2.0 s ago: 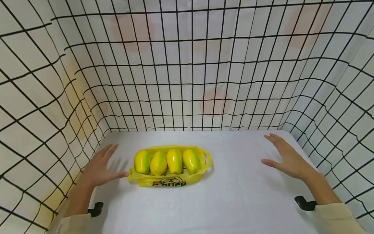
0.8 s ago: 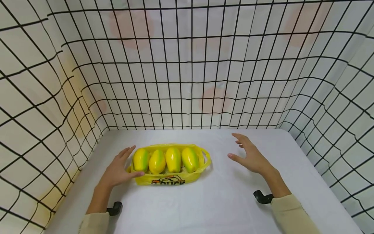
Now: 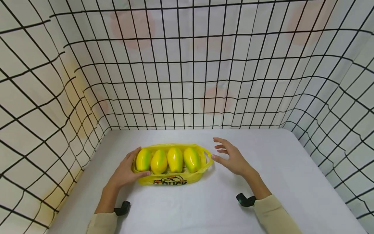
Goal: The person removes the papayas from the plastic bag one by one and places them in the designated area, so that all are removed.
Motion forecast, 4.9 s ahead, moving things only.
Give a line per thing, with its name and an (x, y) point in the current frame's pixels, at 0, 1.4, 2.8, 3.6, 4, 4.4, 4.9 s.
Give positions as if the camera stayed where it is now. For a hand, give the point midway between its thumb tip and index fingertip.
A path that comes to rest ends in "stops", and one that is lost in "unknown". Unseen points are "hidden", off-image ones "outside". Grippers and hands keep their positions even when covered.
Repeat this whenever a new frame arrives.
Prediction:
yellow-green papaya: (192, 159) (191, 158) (195, 157) (208, 151) (213, 151) (219, 154) (225, 157)
right hand: (215, 148) (194, 154) (196, 154) (210, 149) (215, 149) (220, 150) (227, 154)

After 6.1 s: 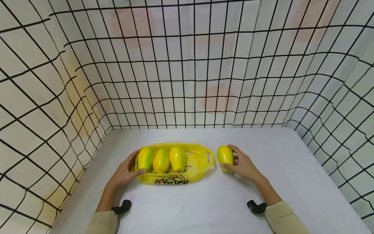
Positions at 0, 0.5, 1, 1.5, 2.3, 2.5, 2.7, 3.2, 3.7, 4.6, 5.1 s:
right hand: (226, 154) (227, 154) (228, 153) (231, 146) (224, 144) (220, 144) (215, 146) (205, 147) (197, 149) (186, 155) (183, 158)

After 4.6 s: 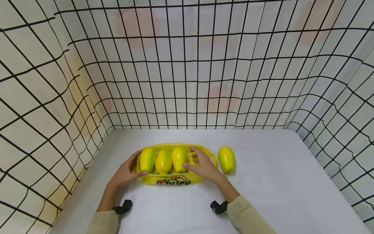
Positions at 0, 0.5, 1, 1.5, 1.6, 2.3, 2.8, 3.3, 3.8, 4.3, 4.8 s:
yellow-green papaya: (179, 159) (180, 159) (180, 158) (181, 159) (182, 158) (187, 157) (191, 157) (197, 153) (205, 152) (211, 151) (219, 150)
right hand: (188, 155) (185, 158) (184, 158) (185, 157) (185, 157) (190, 155) (195, 155) (201, 152) (210, 151) (216, 150) (224, 150)

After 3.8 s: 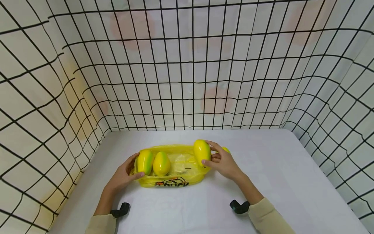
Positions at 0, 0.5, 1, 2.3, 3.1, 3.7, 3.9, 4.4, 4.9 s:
yellow-green papaya: (202, 153) (208, 152) (215, 151) (235, 152) (243, 154) (240, 158) stops
right hand: (206, 151) (213, 151) (221, 150) (241, 150) (248, 151) (244, 155) stops

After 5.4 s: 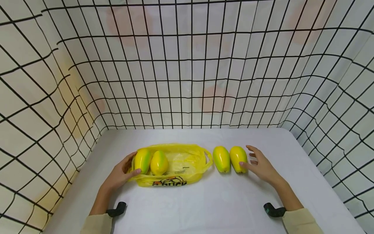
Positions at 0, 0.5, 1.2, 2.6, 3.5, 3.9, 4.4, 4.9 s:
right hand: (246, 154) (247, 150) (242, 147) (209, 148) (191, 151) (180, 155) (170, 158) (164, 159)

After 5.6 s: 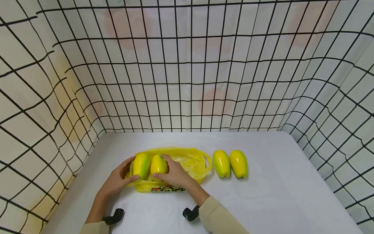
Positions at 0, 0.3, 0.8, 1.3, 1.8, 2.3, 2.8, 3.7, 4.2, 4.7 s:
yellow-green papaya: (159, 166) (161, 165) (175, 162) (191, 157) (208, 153) (220, 153) (231, 152) (248, 154) (252, 155) (256, 155)
right hand: (160, 164) (163, 163) (177, 158) (193, 154) (210, 151) (223, 150) (235, 150) (251, 151) (254, 152) (259, 152)

